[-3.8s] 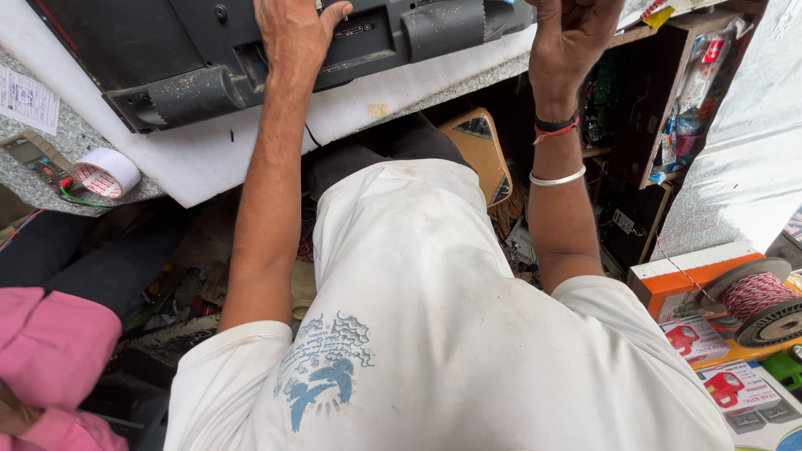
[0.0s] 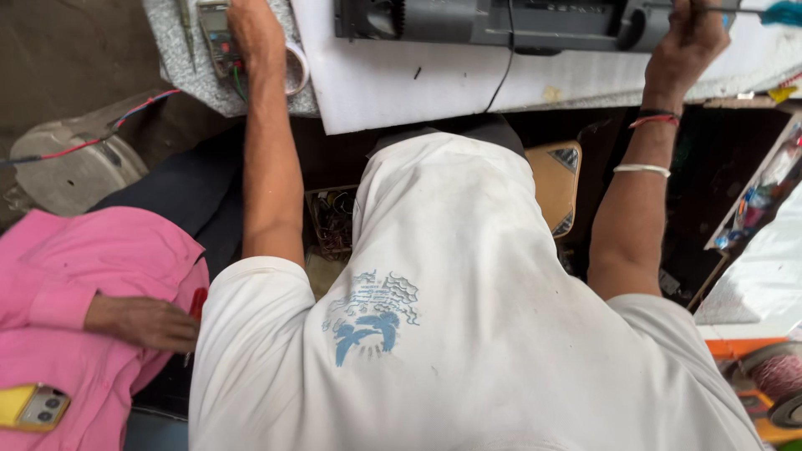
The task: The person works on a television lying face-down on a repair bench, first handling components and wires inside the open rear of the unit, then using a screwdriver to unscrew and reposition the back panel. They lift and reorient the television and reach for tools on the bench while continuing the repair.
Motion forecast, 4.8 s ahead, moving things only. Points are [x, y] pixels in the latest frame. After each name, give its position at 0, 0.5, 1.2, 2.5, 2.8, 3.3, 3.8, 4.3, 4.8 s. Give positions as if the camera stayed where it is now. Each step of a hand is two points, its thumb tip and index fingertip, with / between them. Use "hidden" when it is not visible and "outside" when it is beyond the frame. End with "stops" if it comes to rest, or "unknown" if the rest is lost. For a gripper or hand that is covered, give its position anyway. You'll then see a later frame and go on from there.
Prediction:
long screwdriver with teal handle: [749, 11] [774, 10] hidden outside outside [730, 10] [725, 10] [798, 19] outside
small screw: hidden hidden hidden [533, 9] [507, 26] [496, 28] outside outside outside
right hand: outside outside [670, 8]/[665, 7] outside outside [580, 10]/[579, 7] outside outside outside

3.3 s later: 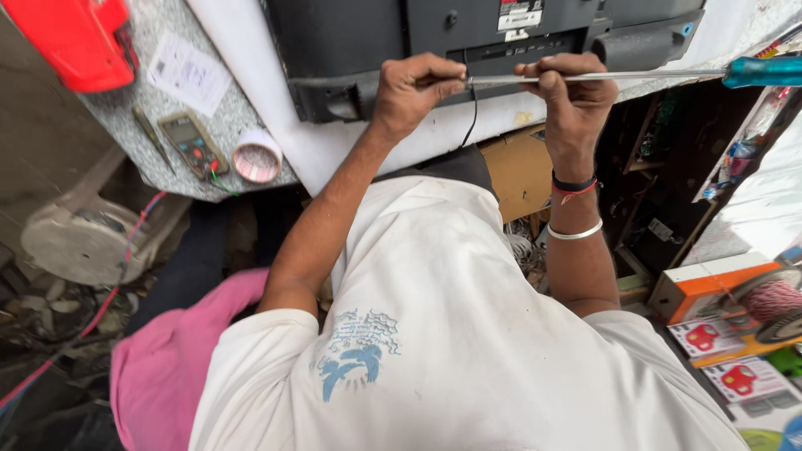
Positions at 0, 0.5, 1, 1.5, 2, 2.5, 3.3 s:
long screwdriver with teal handle: [689, 74] [688, 53] [763, 45] outside [799, 46] outside outside
small screw: [464, 80] [470, 41] [500, 24] [531, 8] outside outside outside
left hand: [462, 87]/[461, 71] [466, 43]/[469, 27] outside outside outside outside outside
right hand: [544, 73]/[543, 64] [547, 45]/[548, 30] outside outside [658, 11]/[679, 7] outside outside

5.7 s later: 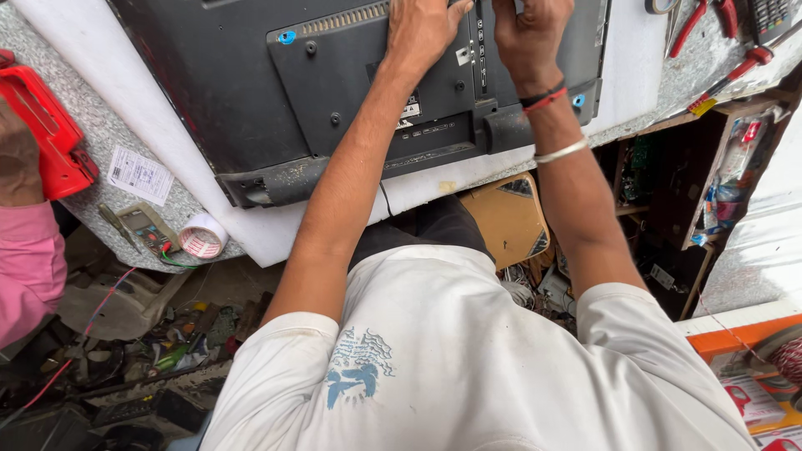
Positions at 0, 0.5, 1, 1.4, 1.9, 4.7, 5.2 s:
long screwdriver with teal handle: hidden hidden outside outside [355, 32] outside [478, 61]

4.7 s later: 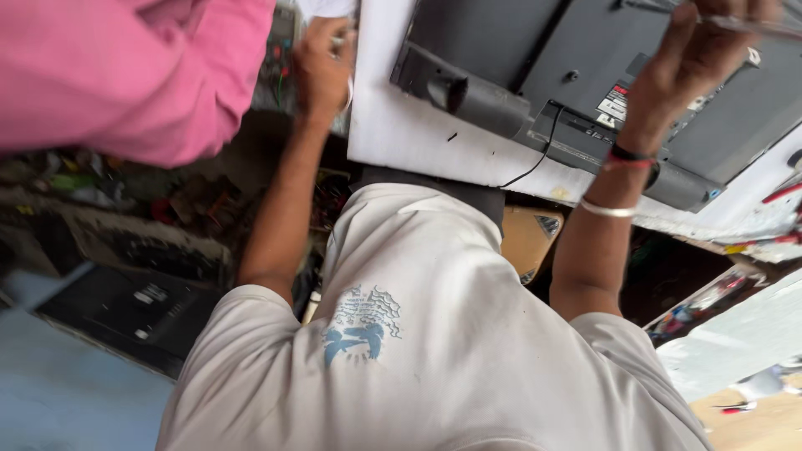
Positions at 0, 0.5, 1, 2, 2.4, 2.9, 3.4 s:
long screwdriver with teal handle: [777, 30] [799, 132] [756, 179] [737, 215] [720, 177] [655, 91] [511, 44]
small screw: hidden hidden hidden [553, 144] [553, 115] [457, 98] hidden
right hand: outside [709, 79]/[712, 56] [647, 148]/[664, 135] [659, 180]/[668, 174] [667, 152]/[663, 139] [550, 85]/[549, 81] [434, 52]/[432, 52]

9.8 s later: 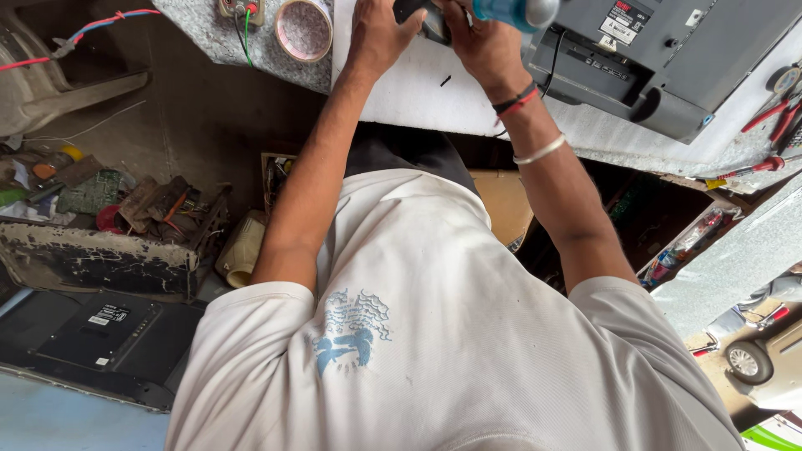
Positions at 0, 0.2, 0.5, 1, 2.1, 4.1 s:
long screwdriver with teal handle: [486, 5] outside [479, 1] [480, 13] [501, 36] [447, 41]
right hand: [446, 5]/outside [445, 8]/outside [431, 7]/outside [458, 12]/outside [456, 38]/outside [450, 41]/[465, 4]

